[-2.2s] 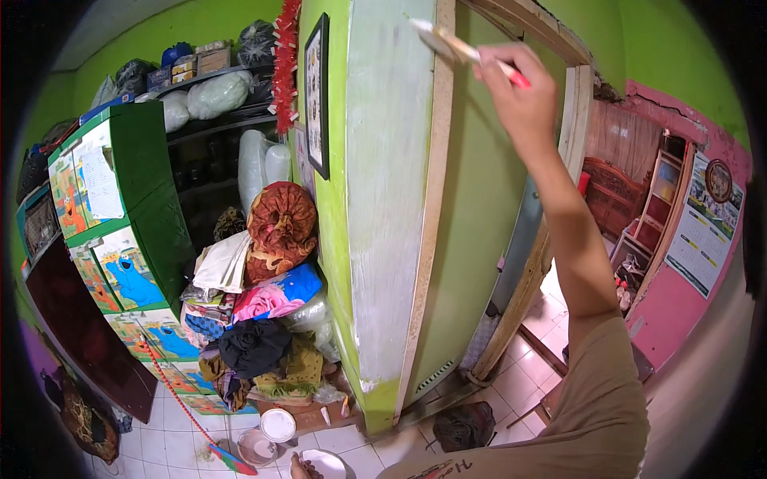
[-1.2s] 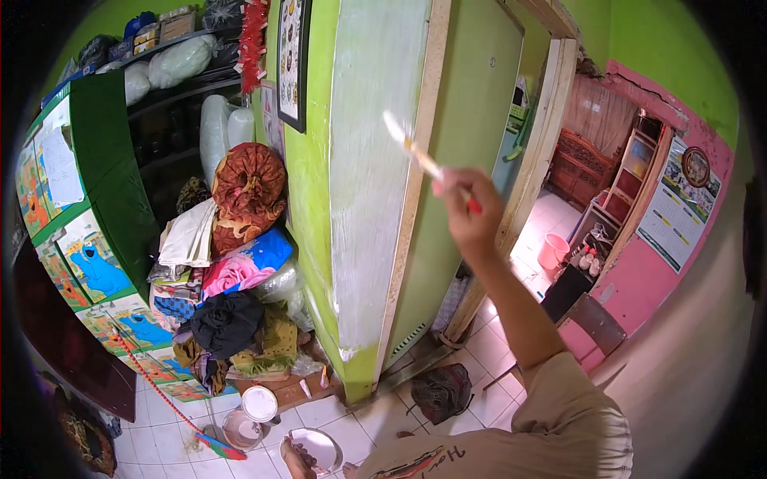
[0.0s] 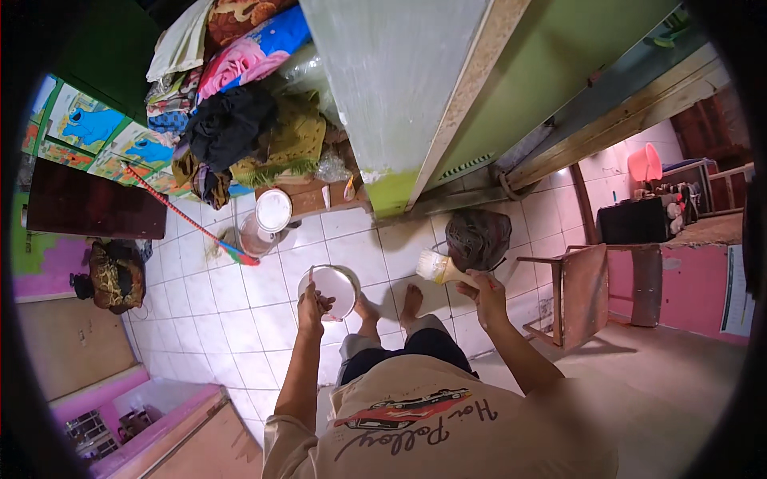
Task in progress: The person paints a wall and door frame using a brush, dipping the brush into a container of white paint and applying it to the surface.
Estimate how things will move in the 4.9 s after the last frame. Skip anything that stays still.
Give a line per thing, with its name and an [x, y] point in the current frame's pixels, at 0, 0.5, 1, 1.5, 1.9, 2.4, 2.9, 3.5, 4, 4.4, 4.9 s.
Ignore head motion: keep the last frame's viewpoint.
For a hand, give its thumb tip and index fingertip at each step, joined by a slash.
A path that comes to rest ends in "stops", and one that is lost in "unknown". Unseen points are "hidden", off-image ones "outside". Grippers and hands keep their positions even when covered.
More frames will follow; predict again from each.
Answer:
paintbrush with wooden handle: [448, 272] [452, 293] [460, 312] [459, 315] [456, 312] [442, 325] [445, 335] [436, 291] [404, 250] [381, 259] [373, 259]
small bucket of white paint: [328, 292] [363, 278] [366, 272] [371, 261] stops
left hand: [311, 282]/[319, 293] [357, 272]/[359, 280] [362, 262]/[362, 271] [363, 256]/[363, 262] [355, 267]/[341, 267] [345, 337]/[348, 323] [334, 360]/[337, 349] [329, 319]/[331, 319] [303, 191]/[298, 191] [306, 186]/[297, 187] [311, 185]/[302, 186]
right hand: [477, 273]/[469, 272] [462, 302]/[459, 295] [472, 319]/[466, 314] [468, 324]/[464, 323] [449, 319]/[459, 325] [437, 341]/[443, 339] [448, 351]/[453, 349] [440, 302]/[444, 296] [410, 260]/[414, 258] [391, 266]/[390, 258] [374, 263]/[375, 261]

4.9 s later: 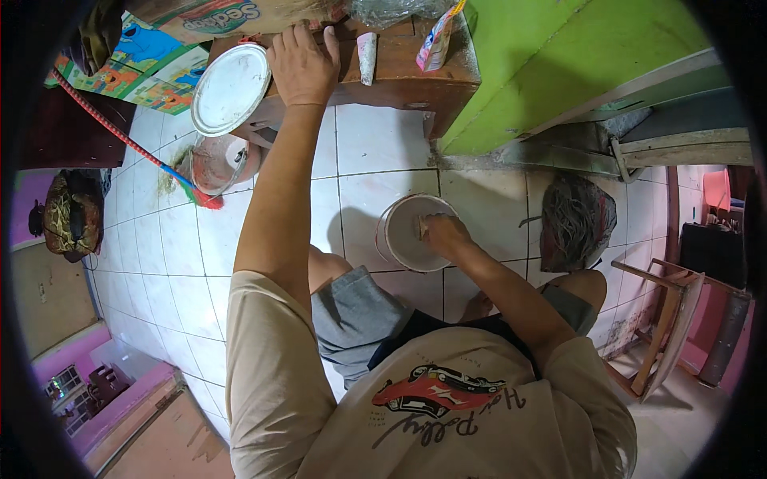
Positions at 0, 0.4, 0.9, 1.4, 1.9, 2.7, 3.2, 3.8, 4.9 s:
paintbrush with wooden handle: [427, 225] [423, 224] [428, 224] [450, 244] [476, 224] [561, 145] [701, 104] [585, 119] [541, 162]
right hand: [429, 232]/[429, 228] [426, 228]/[427, 225] [438, 233]/[438, 226] [477, 255]/[470, 256] [502, 246]/[492, 248] [573, 174]/[565, 162] [717, 165]/[699, 134] [599, 134]/[592, 129] [554, 172]/[533, 177]

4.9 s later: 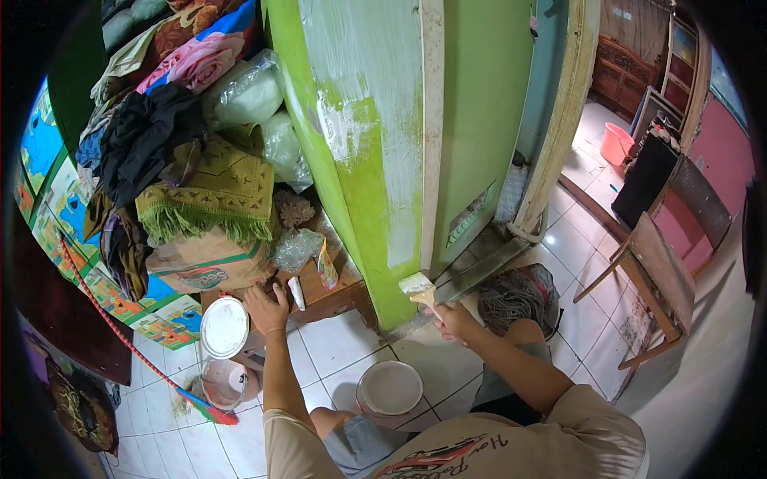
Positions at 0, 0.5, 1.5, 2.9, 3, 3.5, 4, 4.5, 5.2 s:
paintbrush with wooden handle: [424, 297] [435, 120] [419, 278] [424, 224] [427, 249] [424, 113] [434, 123] [429, 232] [422, 298]
right hand: [434, 297]/[427, 309] [462, 132]/[438, 149] [432, 280]/[427, 290] [444, 240]/[434, 255] [443, 262]/[435, 278] [443, 136]/[439, 164] [458, 143]/[450, 173] [445, 244]/[444, 267] [430, 305]/[429, 322]

